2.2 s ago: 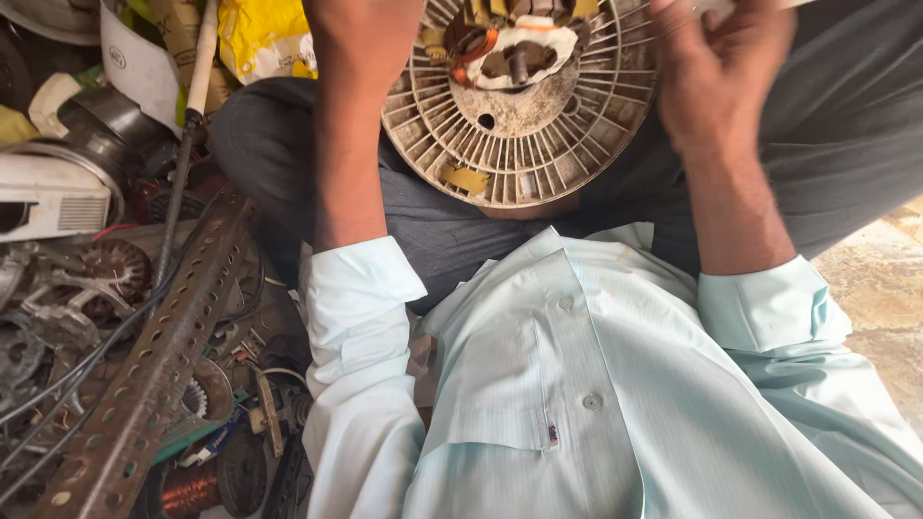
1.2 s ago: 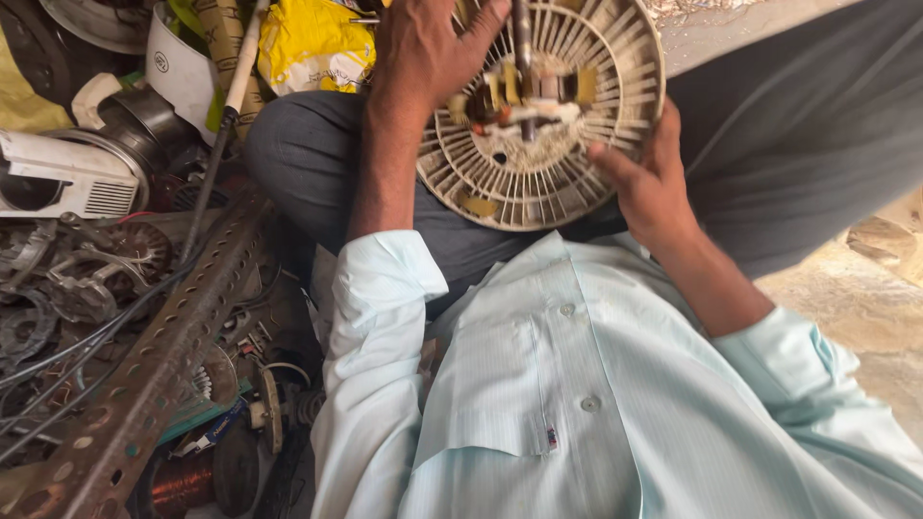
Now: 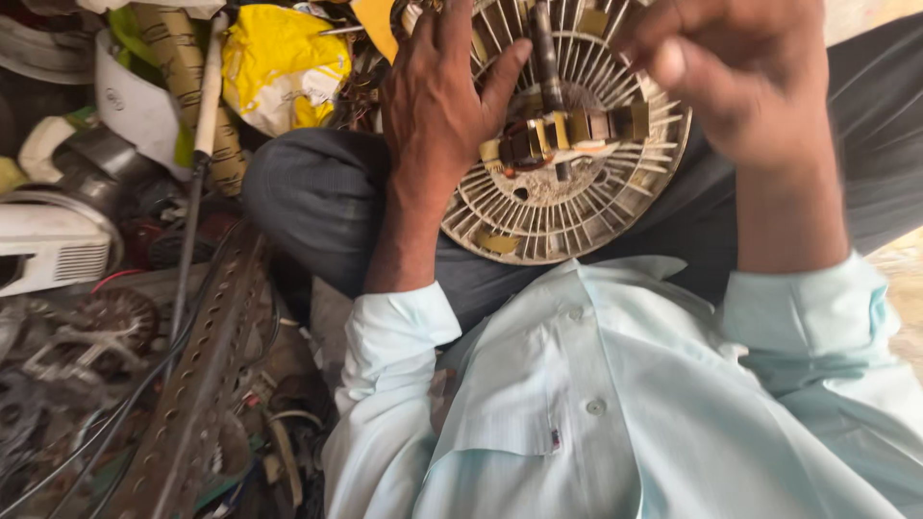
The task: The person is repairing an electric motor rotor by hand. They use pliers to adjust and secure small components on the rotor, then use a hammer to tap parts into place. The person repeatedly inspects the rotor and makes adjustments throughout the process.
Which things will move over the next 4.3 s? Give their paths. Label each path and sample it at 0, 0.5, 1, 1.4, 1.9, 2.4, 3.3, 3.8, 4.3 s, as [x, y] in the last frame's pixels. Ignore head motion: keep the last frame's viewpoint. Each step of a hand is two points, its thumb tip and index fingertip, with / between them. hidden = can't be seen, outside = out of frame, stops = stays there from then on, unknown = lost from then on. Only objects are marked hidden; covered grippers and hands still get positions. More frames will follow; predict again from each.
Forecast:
motor rotor with steel shaft: [557, 133] [582, 133] [590, 133] [582, 129] [582, 129] [582, 129] [582, 129] [565, 119] [546, 123]
left hand: [521, 47]/outside [582, 163]/[584, 134] [565, 162]/[560, 119] [573, 71]/[540, 68] [564, 211]/[574, 190] [568, 113]/[559, 99] [575, 116]/[555, 117] [596, 197]/[592, 183] [571, 86]/[565, 75]
right hand: [648, 70]/[643, 52] [622, 136]/[616, 121] [594, 94]/[550, 93] [626, 13]/[622, 0] [636, 177]/[642, 161] [647, 258]/[631, 232] [595, 12]/[601, 1] [629, 92]/[616, 79] [651, 233]/[628, 207]

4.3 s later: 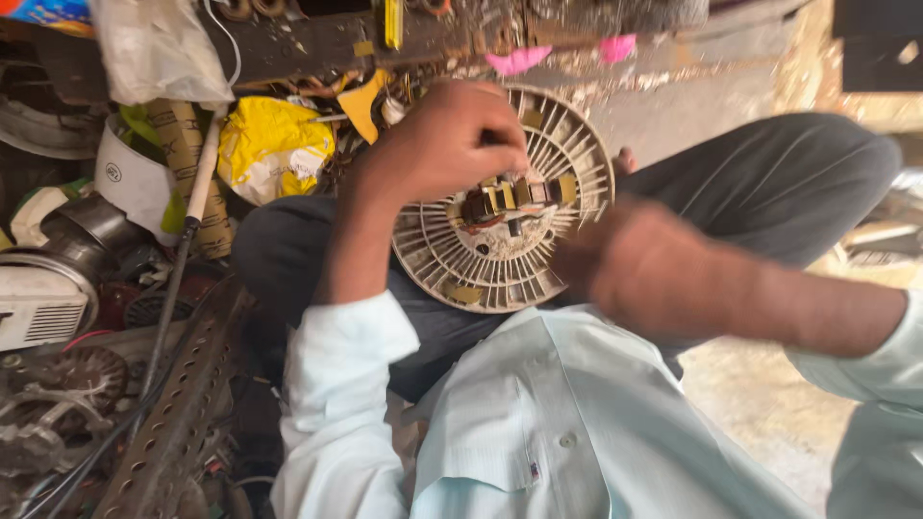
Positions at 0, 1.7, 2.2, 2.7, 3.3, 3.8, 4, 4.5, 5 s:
round cream plastic fan grille: [502, 199] [502, 199] [502, 199] [502, 199] [502, 199] [502, 199] [502, 199] [500, 224] [503, 204]
motor rotor with steel shaft: [511, 196] [511, 196] [511, 196] [511, 196] [511, 196] [511, 196] [511, 196] [497, 201] [495, 164]
left hand: [517, 160]/[512, 151] [549, 232]/[542, 224] [551, 140]/[529, 127] [518, 95]/[506, 96] [546, 250]/[554, 235] [386, 180]/[378, 165] [404, 166]/[376, 133] [439, 192]/[407, 157] [439, 168]/[394, 129]
right hand: [595, 276]/[573, 255] [589, 122]/[585, 116] unknown

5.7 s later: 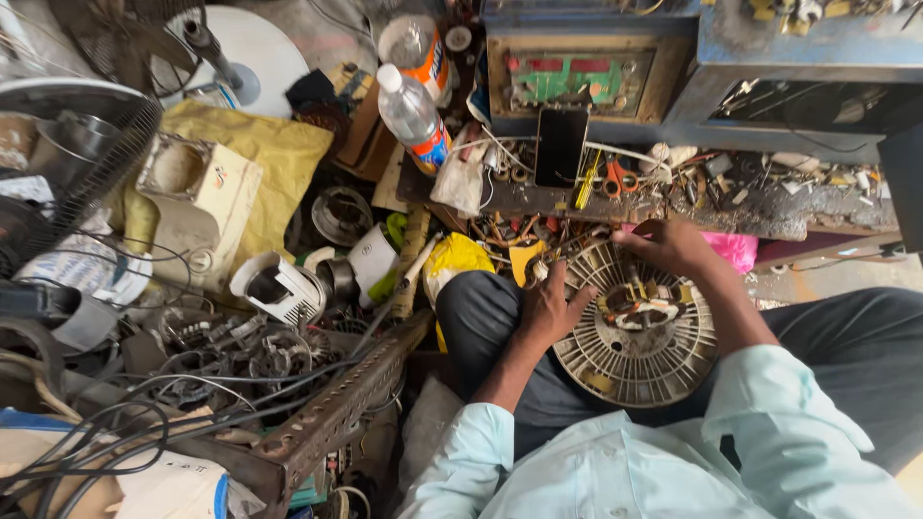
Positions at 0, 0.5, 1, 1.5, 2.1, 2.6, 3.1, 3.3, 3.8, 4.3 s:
round cream plastic fan grille: [637, 323] [633, 319] [634, 309] [642, 318] [641, 337] [635, 347] [644, 324] stops
motor rotor with steel shaft: [642, 298] [643, 293] [642, 282] [661, 292] [674, 313] [674, 327] [670, 295] [670, 295] [664, 294] [678, 302]
left hand: [591, 292]/[563, 262] [591, 292]/[559, 260] [589, 275]/[566, 250] [600, 292]/[572, 269] [602, 287]/[590, 261] [591, 284]/[585, 265] [593, 271]/[584, 247] [571, 283]/[565, 270] [645, 334]/[639, 281] [648, 339]/[654, 304]
right hand: [626, 235]/[650, 241] [616, 235]/[646, 254] [612, 220]/[651, 244] [619, 231]/[654, 241] [616, 245]/[643, 260] [616, 248]/[642, 261] [652, 228]/[680, 217] [699, 281]/[702, 259] [671, 331]/[688, 314] [678, 342]/[693, 325]

